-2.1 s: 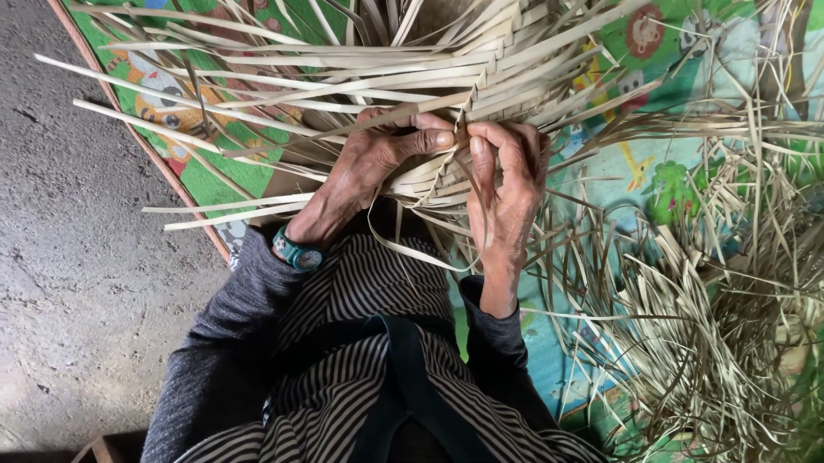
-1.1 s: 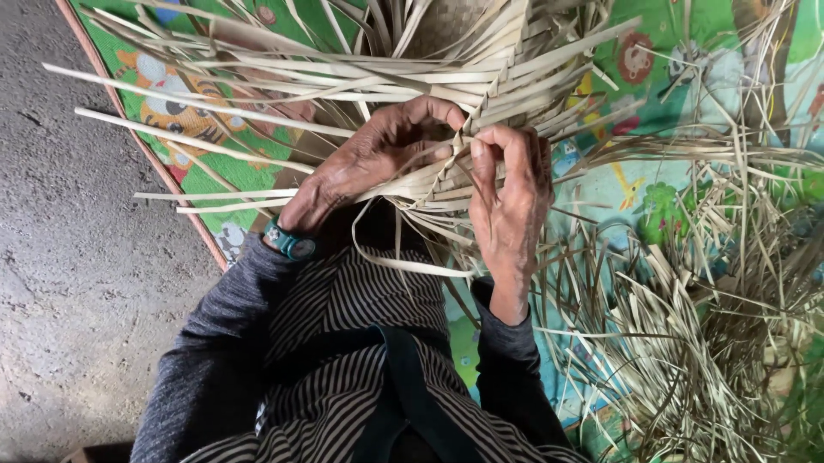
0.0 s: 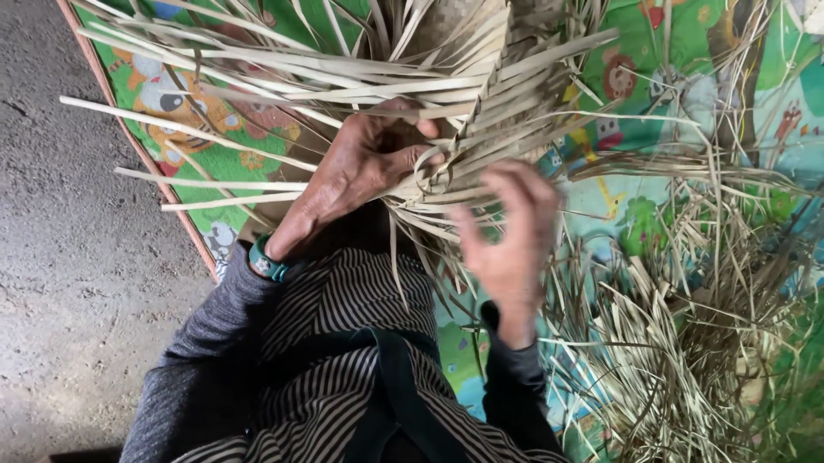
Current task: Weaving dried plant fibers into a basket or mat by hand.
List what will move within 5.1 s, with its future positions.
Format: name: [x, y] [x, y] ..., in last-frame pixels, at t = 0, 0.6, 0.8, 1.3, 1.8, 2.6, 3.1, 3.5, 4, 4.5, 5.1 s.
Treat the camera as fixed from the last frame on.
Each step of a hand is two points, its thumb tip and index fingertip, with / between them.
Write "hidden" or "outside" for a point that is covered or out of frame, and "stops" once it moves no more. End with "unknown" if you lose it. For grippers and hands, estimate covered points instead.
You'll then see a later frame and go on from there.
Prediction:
partly woven palm-leaf basket: [466, 93] [482, 76] [481, 71] [477, 70] [464, 73] [466, 92] [470, 98] [468, 97] [467, 91] [469, 99] [460, 87]
left hand: [445, 163]/[442, 133] [468, 151]/[463, 121] [481, 146]/[476, 126] [458, 137]/[464, 128] [454, 143]/[452, 171] [456, 160]/[455, 155] [455, 157]/[442, 172] [457, 171]/[460, 158] [456, 172]/[446, 144] [444, 162]/[438, 150] [436, 149]/[436, 151]
right hand: [466, 191]/[496, 167] [500, 153]/[511, 132] [497, 141]/[499, 131] [489, 144]/[478, 144] [504, 180]/[475, 185] [489, 142]/[507, 118] [470, 172]/[490, 147] [469, 161]/[491, 157] [471, 149]/[476, 151] [574, 112]/[574, 110] [578, 123]/[576, 133]

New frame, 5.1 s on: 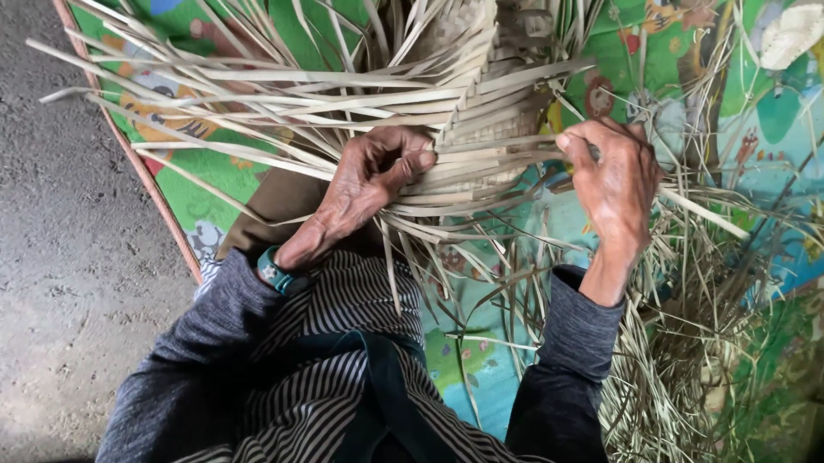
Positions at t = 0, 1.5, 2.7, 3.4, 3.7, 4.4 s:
partly woven palm-leaf basket: [461, 103] [456, 96] [478, 111] [530, 65] [482, 87] [469, 119]
left hand: [439, 160]/[438, 162] [449, 131]/[438, 160] [381, 214]/[378, 144] [457, 107]/[433, 55] [394, 63]/[360, 19] [129, 111]/[151, 73]
right hand: [567, 143]/[565, 152] [555, 128]/[556, 135] [544, 71]/[524, 59] [490, 196]/[538, 178] [461, 174]/[466, 126] [494, 179]/[510, 131]

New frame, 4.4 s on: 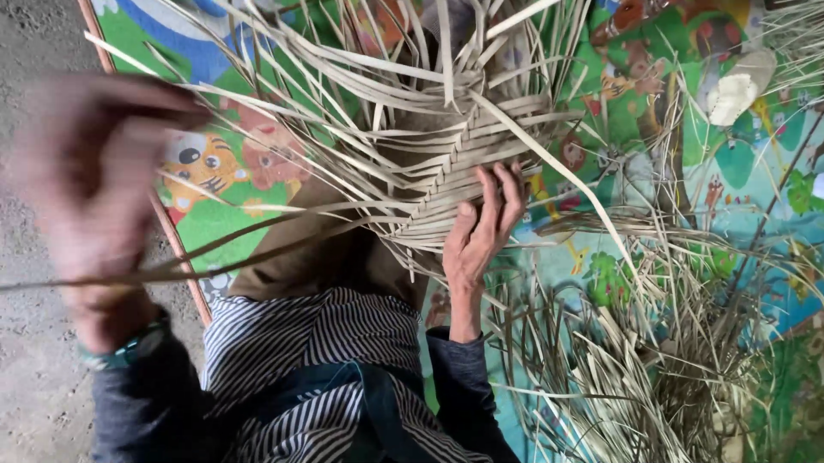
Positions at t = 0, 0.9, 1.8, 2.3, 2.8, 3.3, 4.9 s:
partly woven palm-leaf basket: [444, 161] [460, 186] [433, 191] [426, 189] [431, 187] [415, 185] [434, 182]
left hand: [174, 153]/[191, 128] [419, 253]/[444, 163] [297, 248]/[305, 161] [491, 232]/[535, 178] [424, 126]/[470, 95] [256, 161]/[245, 105] [9, 98]/[5, 107]
right hand: [468, 208]/[480, 171] [470, 236]/[475, 194] [451, 229]/[463, 200] [458, 235]/[456, 222] [453, 242]/[458, 213] [464, 244]/[473, 222] [408, 237]/[416, 202]

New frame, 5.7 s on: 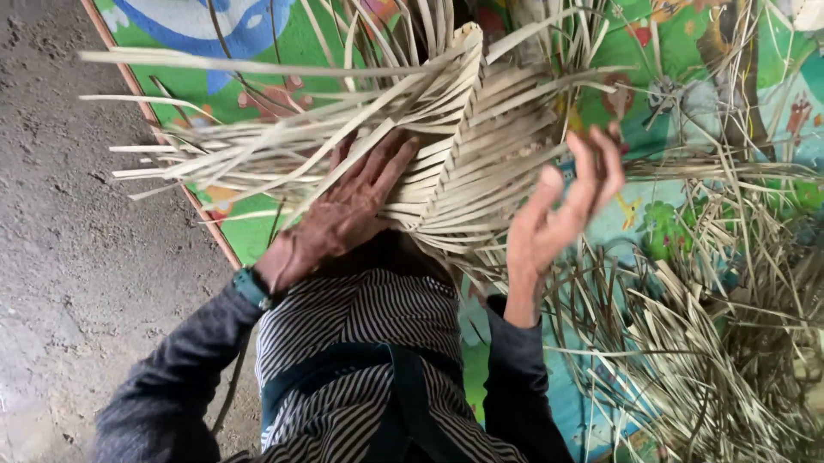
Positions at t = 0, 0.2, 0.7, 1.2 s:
partly woven palm-leaf basket: [461, 135] [474, 110] [490, 32] [446, 51]
left hand: [394, 235]/[414, 143] [421, 196]/[433, 117] [453, 95]/[458, 59] [342, 114]/[343, 104]
right hand: [553, 169]/[568, 137] [557, 251]/[547, 221] [429, 262]/[450, 219] [440, 142]/[473, 42]

